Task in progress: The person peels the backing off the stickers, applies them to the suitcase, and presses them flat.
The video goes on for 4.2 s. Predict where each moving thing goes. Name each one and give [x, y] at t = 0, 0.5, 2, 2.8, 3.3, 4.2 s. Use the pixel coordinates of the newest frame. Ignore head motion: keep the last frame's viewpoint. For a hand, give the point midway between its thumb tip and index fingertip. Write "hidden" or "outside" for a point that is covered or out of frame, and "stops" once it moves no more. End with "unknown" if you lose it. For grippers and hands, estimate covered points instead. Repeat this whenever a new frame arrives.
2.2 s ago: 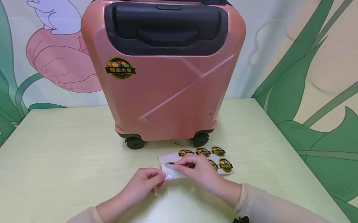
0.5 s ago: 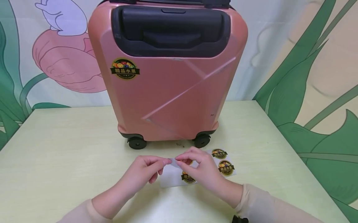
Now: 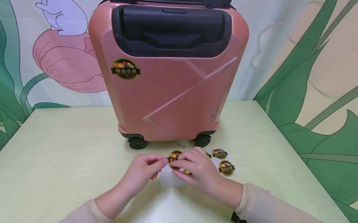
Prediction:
round black and gold fruit sticker: [176, 159] [173, 144] [164, 77] [160, 74] stops
left hand: [170, 158] [164, 147] [148, 103] [152, 92] [153, 90] [152, 89]
right hand: [172, 163] [181, 142] [178, 84] [174, 81] stops

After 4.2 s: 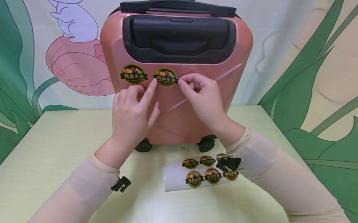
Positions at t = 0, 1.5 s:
left hand: [158, 93] [163, 66]

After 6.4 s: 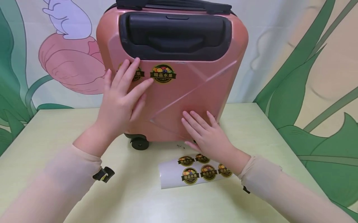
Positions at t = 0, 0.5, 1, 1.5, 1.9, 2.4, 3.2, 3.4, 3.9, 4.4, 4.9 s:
white sticker backing sheet: [196, 170] [196, 170] [196, 170] [196, 170] [196, 170] [197, 170] [195, 167] [195, 167] [194, 164] [194, 163] [194, 159]
round black and gold fruit sticker: [190, 175] [190, 175] [190, 175] [190, 175] [190, 175] [190, 175] [189, 171] [188, 170] [187, 167] [187, 166] [187, 162]
left hand: [151, 89] [150, 115] [151, 129] [154, 138] [161, 151] [166, 168] [175, 176] [175, 177] [178, 180] [180, 179] [179, 172]
right hand: [183, 128] [190, 140] [194, 142] [193, 146] [192, 158] [188, 166] [186, 163] [185, 163] [185, 160] [185, 159] [185, 156]

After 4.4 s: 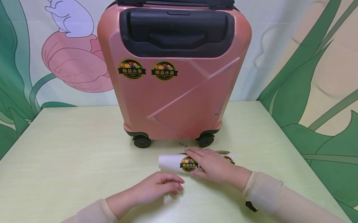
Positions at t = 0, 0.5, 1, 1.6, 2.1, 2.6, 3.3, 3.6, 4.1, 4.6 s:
white sticker backing sheet: [196, 162] [196, 158] [193, 155] [190, 156] [189, 156] stops
round black and gold fruit sticker: [189, 164] [188, 160] [187, 157] [184, 158] [184, 158] [185, 158] [184, 158] [184, 158] [184, 156] [182, 154]
left hand: [182, 178] [181, 171] [180, 162] [179, 163] [178, 162] [180, 162] [180, 161] stops
right hand: [187, 158] [186, 154] [186, 151] [183, 151] [182, 159] [182, 160] [181, 160] [181, 160] [181, 158] [181, 156]

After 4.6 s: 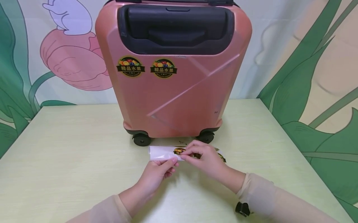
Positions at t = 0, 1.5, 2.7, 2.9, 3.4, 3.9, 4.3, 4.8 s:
round black and gold fruit sticker: [182, 152] [184, 148] [175, 161] [174, 159] [171, 155] [170, 153] [166, 145] [154, 116]
left hand: [178, 157] [169, 163] [170, 160] [168, 159] [164, 156] [163, 154] [159, 147] [121, 103]
right hand: [181, 154] [186, 143] [173, 163] [173, 160] [180, 148] [179, 148] [177, 145] [167, 120]

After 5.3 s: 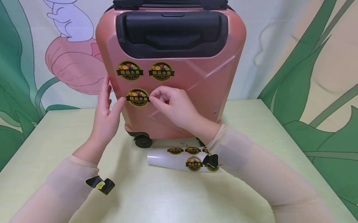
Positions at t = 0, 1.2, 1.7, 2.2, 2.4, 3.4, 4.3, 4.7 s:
round black and gold fruit sticker: [138, 97] [134, 94] stops
left hand: [121, 87] [124, 87] [124, 86] [125, 86] [125, 86] [125, 88] [122, 84] [139, 83]
right hand: [153, 101] [148, 97] [148, 97] [147, 97] [147, 96] [151, 98] [180, 63] [179, 65]

